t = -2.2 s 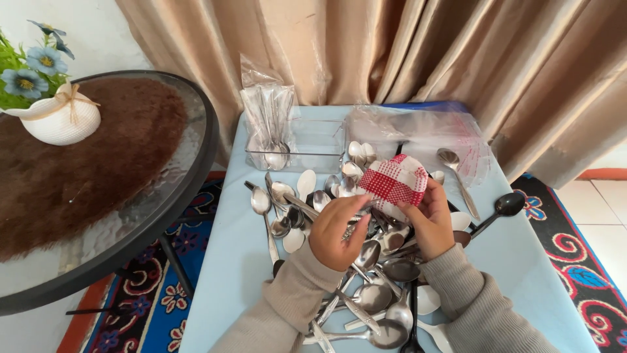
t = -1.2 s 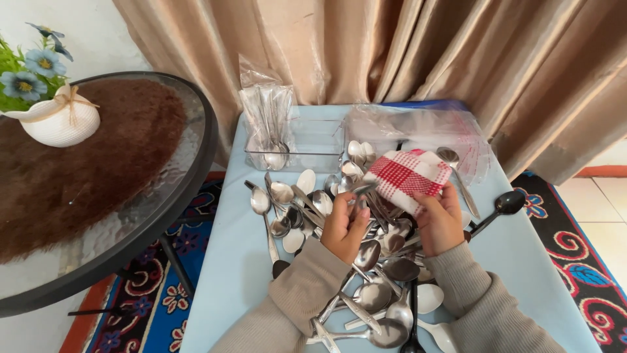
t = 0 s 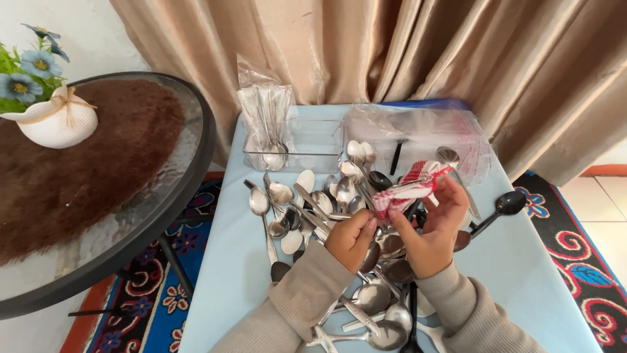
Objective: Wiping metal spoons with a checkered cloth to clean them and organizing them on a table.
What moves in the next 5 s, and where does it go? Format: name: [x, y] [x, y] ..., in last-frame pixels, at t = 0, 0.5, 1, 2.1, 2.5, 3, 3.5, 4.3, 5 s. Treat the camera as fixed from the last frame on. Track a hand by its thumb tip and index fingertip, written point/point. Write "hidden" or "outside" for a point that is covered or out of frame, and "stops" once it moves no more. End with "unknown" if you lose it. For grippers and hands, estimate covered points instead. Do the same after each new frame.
red and white checkered cloth: [409, 188] [402, 198] [409, 201] [446, 180] [400, 205] [411, 198] [433, 189] [400, 209] [438, 188]
metal spoon: [377, 220] [380, 223] [383, 226] [369, 202] [375, 209] [383, 218] [381, 215] [388, 213] [394, 211]
left hand: [375, 220]/[383, 226] [375, 223]/[380, 234] [379, 227]/[383, 237] [361, 214]/[375, 223] [378, 227]/[380, 234] [378, 224]/[381, 235] [377, 223]/[382, 233] [378, 227]/[384, 232] [374, 223]/[376, 234]
right hand: [389, 212]/[450, 179] [389, 218]/[428, 170] [398, 214]/[430, 173] [438, 175]/[455, 157] [390, 217]/[407, 182] [401, 206]/[433, 175] [418, 196]/[461, 170] [395, 215]/[399, 192] [433, 185]/[438, 173]

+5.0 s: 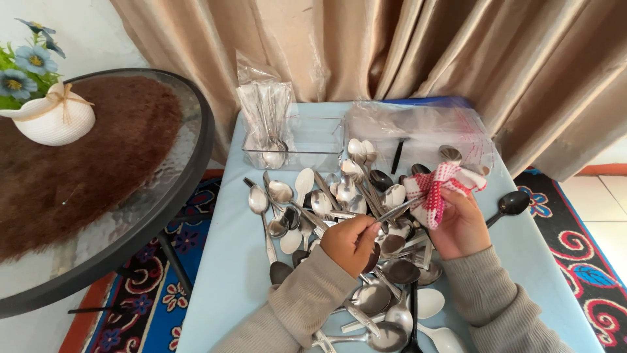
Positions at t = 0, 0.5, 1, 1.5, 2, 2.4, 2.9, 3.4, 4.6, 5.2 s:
red and white checkered cloth: [441, 189] [403, 210] [397, 232] [390, 231] [431, 195] [453, 185] [438, 192] [368, 244] [364, 252] [364, 252]
metal spoon: [396, 212] [423, 187] [373, 233] [357, 224] [295, 205] [332, 213] [335, 209] [328, 205] stops
long metal spoon: [370, 178] [370, 178] [370, 178] [370, 178] [370, 178] [370, 178] [370, 178] [370, 178] [370, 178] [380, 190]
left hand: [375, 224]/[377, 235] [376, 225]/[377, 233] [367, 238]/[371, 209] [353, 220]/[363, 217] [280, 189]/[295, 202] [340, 202]/[331, 202] [345, 208]/[340, 192] [334, 200]/[336, 189] stops
right hand: [436, 185]/[441, 173] [388, 215]/[406, 192] [382, 237]/[406, 198] [378, 238]/[400, 202] [422, 202]/[455, 174] [441, 185]/[480, 170] [426, 194]/[461, 170] [371, 260]/[370, 198] [367, 226]/[370, 207] [387, 214]/[389, 212]

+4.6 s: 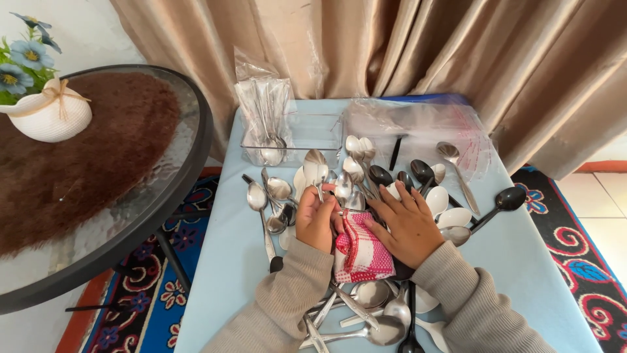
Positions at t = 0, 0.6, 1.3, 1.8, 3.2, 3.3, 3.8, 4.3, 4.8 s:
red and white checkered cloth: [362, 247] [362, 247] [362, 247] [362, 247] [390, 222] [409, 202] [409, 202] [455, 186] [425, 200]
metal spoon: [322, 201] [323, 201] [314, 199] [316, 199] [319, 200] [326, 202] [376, 226] [377, 225] [371, 219]
long metal spoon: [368, 176] [378, 186] [395, 186] [382, 155] [327, 195] [336, 195] [386, 220] [416, 209] [403, 208]
left hand: [330, 198]/[331, 188] [330, 198]/[331, 188] [321, 194]/[324, 185] [321, 197]/[330, 189] [327, 193]/[336, 191] [338, 196]/[344, 194] [384, 232]/[377, 246] [386, 231]/[369, 252] [380, 226]/[359, 247]
right hand: [365, 222]/[369, 203] [386, 210]/[387, 208] [431, 191]/[426, 184] [414, 202]/[416, 189] [379, 224]/[394, 189] [423, 199]/[430, 181] [403, 210]/[414, 190] [452, 183]/[463, 165] [428, 200]/[429, 185]

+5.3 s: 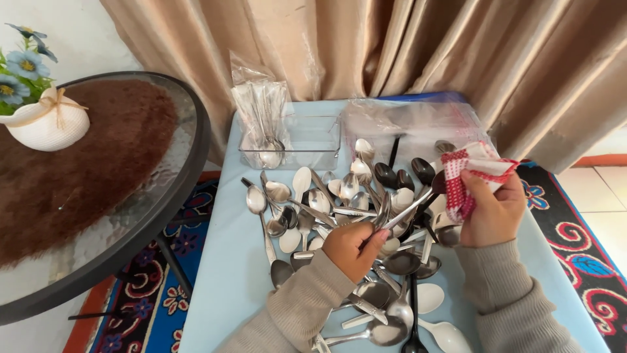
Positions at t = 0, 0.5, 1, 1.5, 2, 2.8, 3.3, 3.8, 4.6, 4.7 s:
red and white checkered cloth: [472, 176] [436, 192] [415, 202] [409, 209] [380, 242] [379, 247] [391, 213] [370, 231] [427, 174] [405, 184]
metal spoon: [376, 226] [374, 222] [372, 221] [370, 222] [337, 220] [314, 218] [315, 216] [340, 209] [349, 209] [351, 218]
long metal spoon: [415, 205] [409, 205] [417, 192] [420, 182] [350, 215] [323, 205] [313, 209] [345, 202] [356, 200] [361, 201]
left hand: [384, 233]/[364, 252] [382, 232]/[365, 249] [380, 227]/[366, 247] [378, 228]/[363, 246] [346, 210]/[356, 215] [303, 187]/[314, 193] [310, 192]/[309, 200] [353, 212]/[359, 223] [359, 210]/[361, 203] [364, 217]/[367, 209]
right hand: [465, 173]/[481, 159] [438, 190]/[438, 170] [413, 203]/[413, 190] [403, 207]/[404, 196] [374, 245]/[372, 227] [372, 250]/[371, 229] [379, 234]/[394, 195] [361, 244]/[355, 222] [430, 189]/[430, 172] [415, 200]/[416, 181]

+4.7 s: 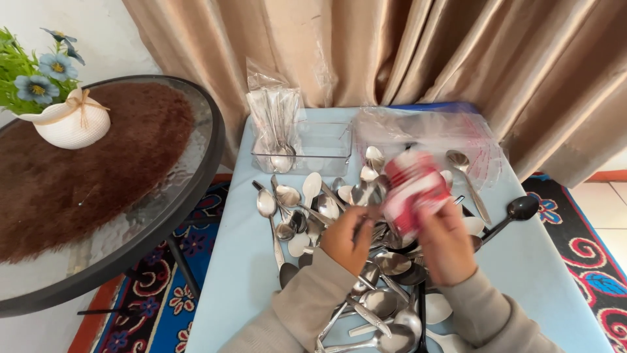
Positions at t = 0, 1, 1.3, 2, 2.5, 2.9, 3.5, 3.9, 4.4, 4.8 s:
red and white checkered cloth: [414, 192] [401, 200] [419, 200] [432, 194] [430, 197] [422, 200] [424, 198] [472, 184] [475, 185] [469, 187]
metal spoon: [360, 224] [374, 228] [382, 233] [383, 235] [382, 236] [375, 234] [373, 235] [374, 236] [372, 239] [371, 240]
long metal spoon: [369, 207] [383, 212] [387, 216] [397, 224] [399, 226] [396, 224] [397, 222] [399, 227] [400, 230] [401, 233]
left hand: [373, 223]/[375, 215] [385, 232]/[381, 228] [394, 243]/[378, 249] [391, 239]/[382, 249] [391, 239]/[372, 255] [389, 234]/[370, 259] [391, 233]/[387, 254] [389, 236]/[393, 250] [391, 238]/[394, 251] [390, 241]/[394, 250]
right hand: [424, 208]/[425, 190] [421, 210]/[404, 196] [426, 208]/[418, 197] [445, 200]/[429, 185] [439, 201]/[425, 187] [429, 204]/[422, 193] [430, 202]/[427, 192] [472, 192]/[492, 169] [478, 195]/[494, 189] [470, 196]/[487, 177]

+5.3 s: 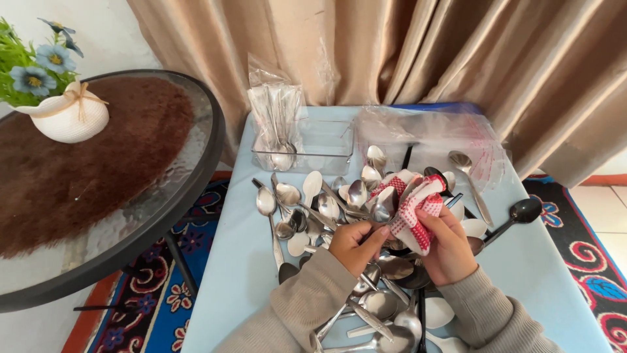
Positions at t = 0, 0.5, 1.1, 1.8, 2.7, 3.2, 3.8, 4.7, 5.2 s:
red and white checkered cloth: [411, 206] [406, 203] [412, 202] [418, 195] [423, 194] [408, 206] [425, 190] [416, 190] [414, 208]
metal spoon: [370, 229] [369, 221] [375, 231] [381, 230] [382, 234] [377, 231] [381, 227] [380, 231] [380, 233]
left hand: [391, 225]/[381, 257] [378, 223]/[388, 234] [388, 233]/[395, 239] [396, 232]/[392, 252] [400, 232]/[391, 258] [393, 231]/[383, 258] [387, 228]/[396, 238] [390, 234]/[392, 253] [391, 236]/[398, 246]
right hand: [419, 212]/[417, 203] [412, 206]/[414, 194] [417, 210]/[417, 197] [424, 203]/[420, 192] [431, 201]/[429, 193] [411, 212]/[412, 197] [422, 205]/[437, 185] [406, 213]/[418, 192] [417, 213]/[410, 205]

